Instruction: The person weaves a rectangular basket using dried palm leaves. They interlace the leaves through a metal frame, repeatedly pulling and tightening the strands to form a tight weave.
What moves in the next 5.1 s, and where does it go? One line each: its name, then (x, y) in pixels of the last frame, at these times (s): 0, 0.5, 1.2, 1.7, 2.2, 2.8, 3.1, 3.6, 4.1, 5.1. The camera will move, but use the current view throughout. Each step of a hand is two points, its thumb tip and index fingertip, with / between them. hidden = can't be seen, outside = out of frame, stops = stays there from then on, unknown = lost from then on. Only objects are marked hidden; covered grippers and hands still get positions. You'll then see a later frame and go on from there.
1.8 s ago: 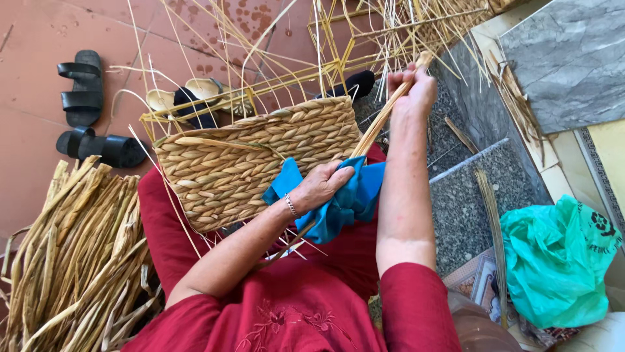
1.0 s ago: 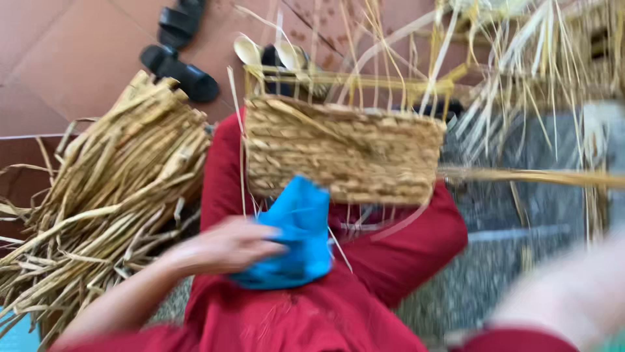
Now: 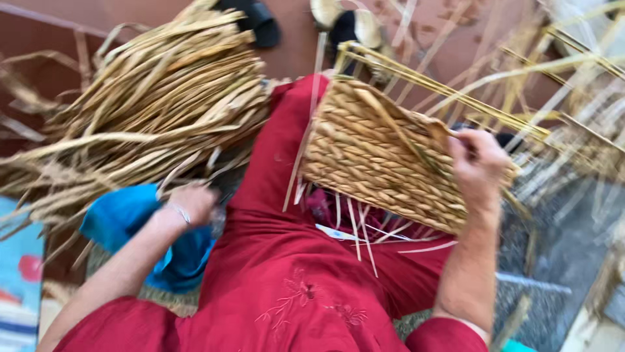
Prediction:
rectangular woven basket on metal frame: (400, 156) (419, 168) (428, 171) (422, 170) (425, 169) (422, 166) (420, 165) (426, 165) stops
blue cloth: (151, 235) (179, 201) stops
dried palm leaf strand: (506, 194) (480, 178) (537, 149) (525, 163) (534, 169) hidden hidden hidden hidden hidden
left hand: (223, 208)/(219, 198) (387, 91)/(387, 79) (381, 103)/(382, 102) (385, 93)/(393, 77) (388, 124)/(400, 107) (398, 122)/(401, 108) (396, 106)/(407, 91) (389, 110)/(394, 106) (387, 109)/(388, 101) (400, 129)/(412, 115)
right hand: (454, 138)/(459, 137) (421, 107)/(430, 111) (394, 104)/(406, 107) (407, 133)/(414, 123) (436, 97)/(439, 98) (441, 108)/(442, 117) (459, 116)/(475, 122) (468, 100)/(482, 99) (410, 113)/(429, 115) (453, 113)/(466, 115)

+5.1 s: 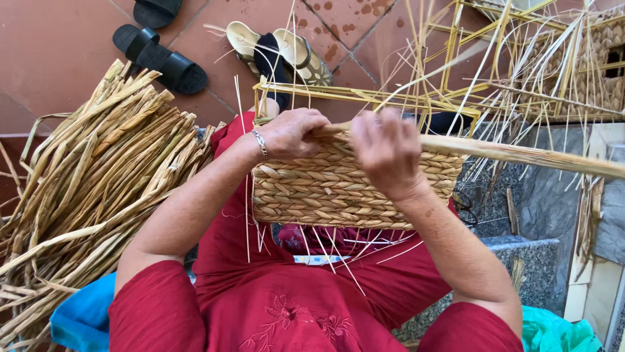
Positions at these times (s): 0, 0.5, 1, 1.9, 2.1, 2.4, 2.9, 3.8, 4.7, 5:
rectangular woven basket on metal frame: (355, 178) (355, 179) (353, 177) (350, 179) (350, 180) (349, 181) (349, 180) (337, 177) (321, 171) (313, 173)
dried palm leaf strand: hidden hidden hidden hidden hidden hidden hidden hidden (119, 205) (106, 206)
left hand: (318, 148)/(325, 131) (318, 139)/(319, 131) (326, 118)/(321, 100) (324, 142)/(346, 122) (340, 157)/(342, 135) (335, 138)/(349, 119) (338, 140)/(342, 131) (296, 125)/(286, 95) (173, 177)/(168, 176) (148, 165)/(149, 161)
right hand: (355, 125)/(367, 124) (340, 132)/(357, 123) (347, 146)/(358, 135) (360, 136)/(361, 130) (360, 134)/(365, 133) (363, 140)/(368, 137) (357, 129)/(369, 124) (409, 154)/(415, 152) (376, 161)/(382, 162) (369, 157)/(373, 156)

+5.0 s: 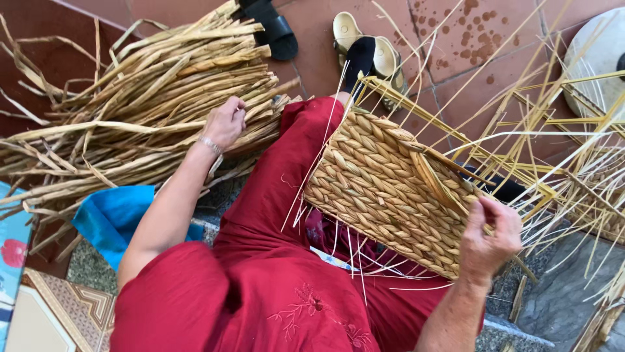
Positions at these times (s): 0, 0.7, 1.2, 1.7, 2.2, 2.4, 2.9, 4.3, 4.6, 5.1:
rectangular woven basket on metal frame: (405, 188) (442, 203) (440, 216) (435, 215) (431, 215) (432, 216) (431, 214) (428, 217) (431, 217) (420, 206)
dried palm leaf strand: (195, 129) (519, 255) (544, 244) (539, 230) (521, 226) hidden hidden hidden hidden hidden
left hand: (247, 110)/(248, 107) (394, 188)/(394, 170) (442, 162)/(450, 159) (437, 169)/(443, 164) (445, 160)/(461, 155) (450, 169)/(465, 168) (469, 180)/(469, 173) (456, 168)/(478, 166) (443, 188)/(469, 179) (452, 163)/(455, 157)
right hand: (472, 198)/(476, 199) outside (495, 191)/(500, 195) (449, 173)/(464, 178) (462, 224)/(479, 218) (489, 224)/(501, 221) (498, 206)/(508, 204) (486, 260)/(507, 249) (492, 241)/(499, 239) (602, 345)/outside

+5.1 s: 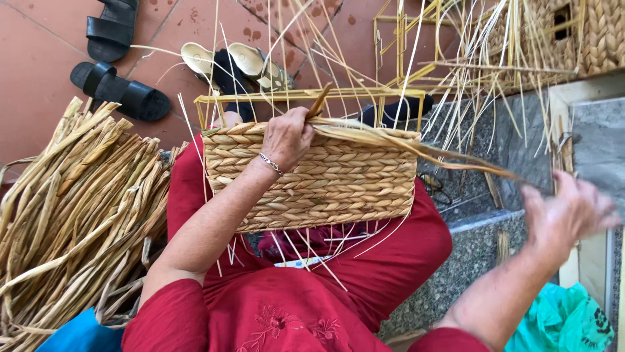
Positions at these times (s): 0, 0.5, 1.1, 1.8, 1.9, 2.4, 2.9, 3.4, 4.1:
left hand: (308, 124)/(306, 118) (308, 120)/(304, 108) (318, 137)/(311, 129) (314, 130)/(316, 114) (316, 133)/(316, 112) (333, 110)/(332, 97) (284, 112)/(279, 96) (238, 107)/(224, 87) (211, 125)/(205, 119)
right hand: (526, 188)/(554, 171) (336, 132)/(332, 124) (329, 119)/(328, 120) (324, 121)/(324, 113) (327, 122)/(329, 115) (322, 122)/(323, 120) (321, 118)/(323, 120) (337, 118)/(336, 114) (351, 109)/(351, 104)

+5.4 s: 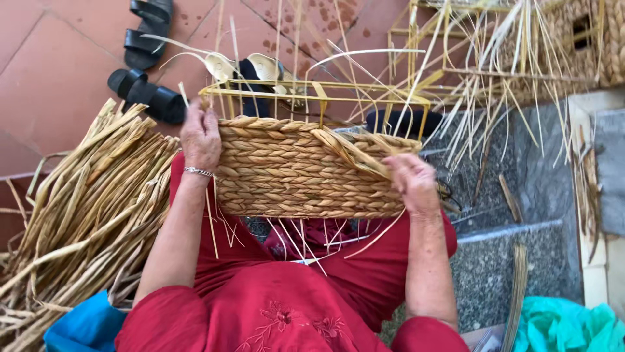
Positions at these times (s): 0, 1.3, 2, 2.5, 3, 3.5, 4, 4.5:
left hand: (209, 108)/(201, 99) (330, 112)/(329, 111) (339, 153)/(331, 138) (344, 147)/(346, 112) (325, 137)/(329, 129) (327, 130)/(324, 125) (337, 119)/(341, 107) (336, 135)/(347, 116)
right hand: (405, 156)/(397, 158) (360, 158)/(366, 133) (368, 136)/(393, 134) (421, 129)/(444, 105) (433, 136)/(445, 124) (342, 129)/(361, 129) (365, 151)/(366, 142) (386, 125)/(405, 84)

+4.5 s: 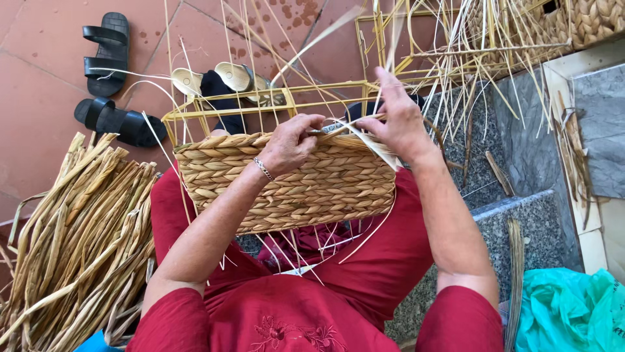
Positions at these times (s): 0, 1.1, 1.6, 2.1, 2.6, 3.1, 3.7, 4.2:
rectangular woven basket on metal frame: (288, 181) (286, 181) (275, 183) (243, 202) (257, 191) (260, 192) (283, 172) (283, 172)
dried palm leaf strand: hidden hidden hidden hidden (73, 278) (77, 273) (56, 307) (232, 206)
left hand: (313, 140)/(322, 119) (314, 145)/(312, 139) (306, 126)/(308, 107) (151, 178)/(139, 174) (138, 236)/(118, 234) (134, 237)/(127, 238) (91, 244)/(83, 246) (228, 219)/(225, 211)
right hand: (360, 123)/(371, 79) (332, 138)/(346, 129) (355, 139)/(370, 140) (434, 159)/(440, 152) (370, 157)/(372, 155) (308, 170)/(312, 169) (219, 218)/(215, 213) (307, 153)/(299, 151)

